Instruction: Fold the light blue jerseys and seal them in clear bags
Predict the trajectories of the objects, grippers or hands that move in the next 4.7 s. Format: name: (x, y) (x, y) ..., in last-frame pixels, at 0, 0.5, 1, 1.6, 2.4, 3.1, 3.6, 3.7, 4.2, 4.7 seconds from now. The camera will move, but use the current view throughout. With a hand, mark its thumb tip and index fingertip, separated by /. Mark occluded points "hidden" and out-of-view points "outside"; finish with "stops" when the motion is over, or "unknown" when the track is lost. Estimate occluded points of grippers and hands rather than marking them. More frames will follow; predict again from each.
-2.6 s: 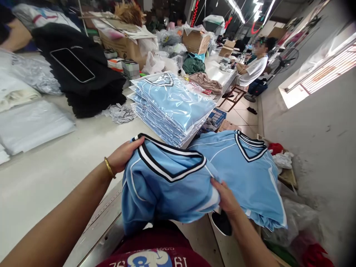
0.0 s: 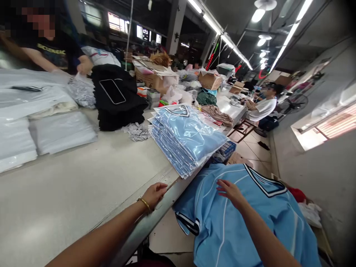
left hand: (168, 189)/(168, 187) (174, 161)/(175, 165) (162, 167)/(163, 161) (199, 143)/(203, 141) (198, 151)/(206, 143) (195, 154)/(205, 146) (192, 157)/(204, 147) (191, 158)/(204, 147) (189, 163)/(200, 149) (187, 162)/(198, 152)

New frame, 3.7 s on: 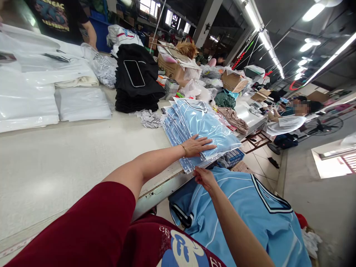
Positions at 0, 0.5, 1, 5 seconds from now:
left hand: (199, 154)/(215, 146) (196, 159)/(211, 148) (194, 158)/(208, 150) unknown

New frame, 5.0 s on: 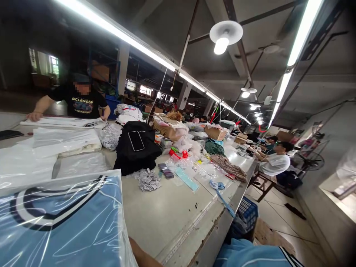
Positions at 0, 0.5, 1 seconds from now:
stack of bagged light blue jerseys: hidden (68, 239) (51, 259)

